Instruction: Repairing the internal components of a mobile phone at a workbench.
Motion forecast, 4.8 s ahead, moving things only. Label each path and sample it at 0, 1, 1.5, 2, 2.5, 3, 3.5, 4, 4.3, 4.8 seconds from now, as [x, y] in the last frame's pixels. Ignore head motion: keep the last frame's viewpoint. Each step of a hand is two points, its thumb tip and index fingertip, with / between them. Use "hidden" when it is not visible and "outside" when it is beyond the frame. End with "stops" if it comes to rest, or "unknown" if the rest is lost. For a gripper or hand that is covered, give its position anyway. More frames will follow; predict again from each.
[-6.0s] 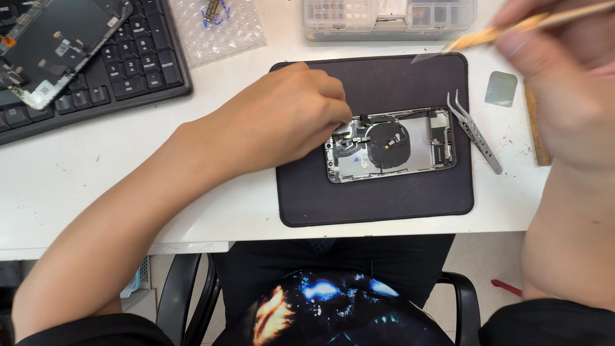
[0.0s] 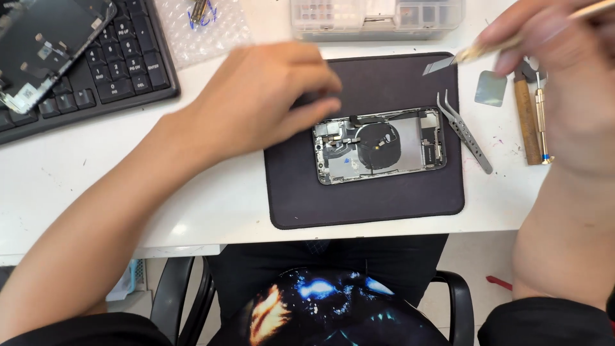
open phone housing: [380, 145] [369, 142] [370, 142] [371, 143] [372, 146] [339, 160] [343, 156] [337, 172] [333, 176] [330, 177]
gold precision screwdriver: [524, 38] [327, 67] [330, 74] [339, 72] [320, 77] [424, 73] [432, 65] stops
curved metal tweezers: [464, 133] [464, 133] [464, 133] [464, 133] [464, 133] [464, 133] [464, 133] [462, 139] [464, 109] [377, 106]
left hand: [336, 104]/[335, 83] [323, 191]/[312, 115] [325, 192]/[314, 120] [325, 190]/[315, 123] [325, 187]/[320, 120] [280, 159]/[313, 96] [319, 168]/[316, 94] [317, 165]/[323, 85] [314, 167]/[328, 88] [313, 167]/[328, 90]
right hand: [547, 46]/[524, 65] [364, 93]/[375, 60] [365, 96]/[375, 67] [370, 91]/[387, 68] [369, 83]/[387, 66] [442, 85]/[449, 45] [468, 113]/[475, 98] [451, 124]/[462, 99] [459, 109]/[465, 88] [376, 108]/[356, 100]

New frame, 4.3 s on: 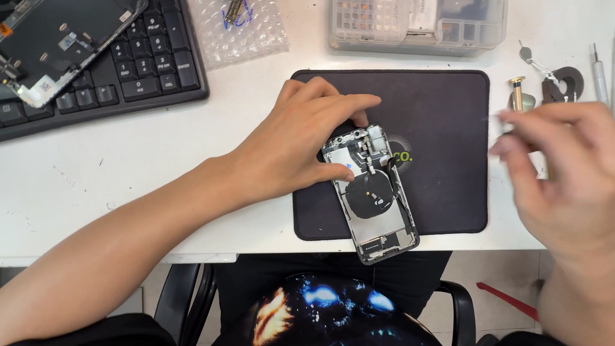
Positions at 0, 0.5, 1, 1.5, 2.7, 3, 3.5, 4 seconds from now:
curved metal tweezers: [506, 135] [422, 126] [420, 124] [420, 112] [398, 127] [396, 131] [420, 113] [434, 142]
left hand: [348, 183]/[376, 102] [348, 183]/[376, 105] [347, 182]/[376, 107] [347, 182]/[378, 107] [349, 183]/[379, 114] [349, 185]/[378, 118] stops
right hand: [503, 135]/[513, 115] [423, 127]/[407, 119] [430, 127]/[405, 118] [431, 116]/[405, 108] [433, 126]/[408, 113] [432, 128]/[409, 116] [442, 125]/[408, 118] [429, 151]/[410, 142]

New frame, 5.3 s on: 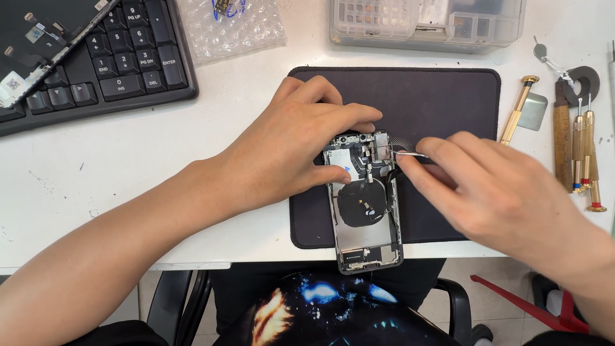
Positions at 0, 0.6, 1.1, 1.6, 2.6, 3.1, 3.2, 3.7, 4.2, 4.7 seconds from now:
curved metal tweezers: [425, 158] [427, 167] [424, 170] [426, 165] [423, 177] [425, 179] [426, 181] [440, 179] [450, 170] [454, 171]
left hand: [349, 189]/[377, 123] [348, 186]/[376, 125] [348, 187]/[374, 127] [348, 188]/[373, 125] [348, 187]/[372, 127] [348, 187]/[373, 127] [348, 188]/[374, 126] [354, 187]/[379, 128] [376, 166]/[395, 121] [385, 160]/[395, 127]
right hand: [434, 176]/[407, 157] [434, 176]/[407, 158] [433, 174]/[403, 156] [434, 172]/[403, 156] [421, 173]/[404, 160] [418, 175]/[404, 160] [416, 176]/[406, 163] [423, 170]/[417, 162] stops

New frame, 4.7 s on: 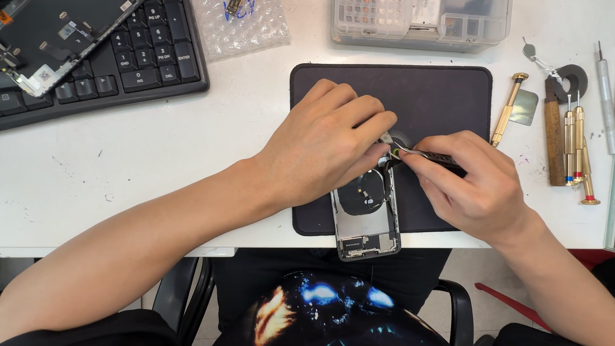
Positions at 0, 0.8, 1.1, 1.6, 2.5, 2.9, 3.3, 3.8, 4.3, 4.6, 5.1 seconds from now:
curved metal tweezers: [437, 157] [473, 149] [480, 149] [514, 122] [447, 125] stops
left hand: [378, 154]/[386, 122] [320, 33]/[328, 27] unknown
right hand: [418, 162]/[405, 152] [438, 144]/[432, 137] [442, 139]/[437, 131] [477, 123]/[474, 114] [448, 123]/[459, 102] [386, 144]/[381, 134] [394, 158]/[374, 140] [401, 164]/[376, 140] [400, 178]/[384, 154] [411, 192]/[402, 174] [388, 172]/[389, 154]

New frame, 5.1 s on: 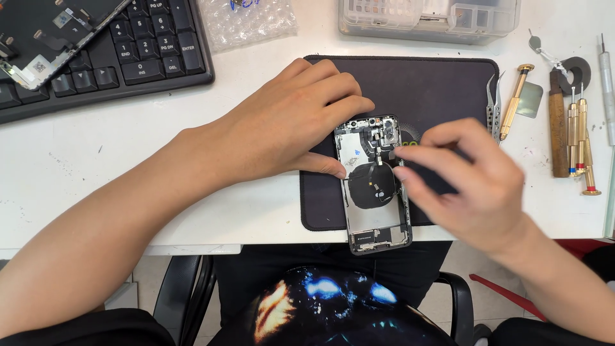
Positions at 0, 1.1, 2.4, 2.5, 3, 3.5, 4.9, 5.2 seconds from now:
open phone housing: [373, 185] [376, 186] [376, 191] [375, 193] [376, 196] [379, 193] stops
black camera module with flex cables: [366, 135] [366, 135] [366, 135] [366, 135] [361, 139] [373, 147] hidden hidden
left hand: [337, 181]/[367, 110] [342, 184]/[341, 116] [342, 179]/[334, 127] [343, 178]/[333, 128] [344, 181]/[331, 131] [344, 183]/[337, 129] [345, 180]/[339, 126] [347, 179]/[341, 123]
right hand: [404, 166]/[406, 147] [481, 125]/[483, 110] [364, 154]/[353, 143] [364, 152]/[352, 141] [361, 157]/[356, 145] [402, 142]/[405, 125] unknown

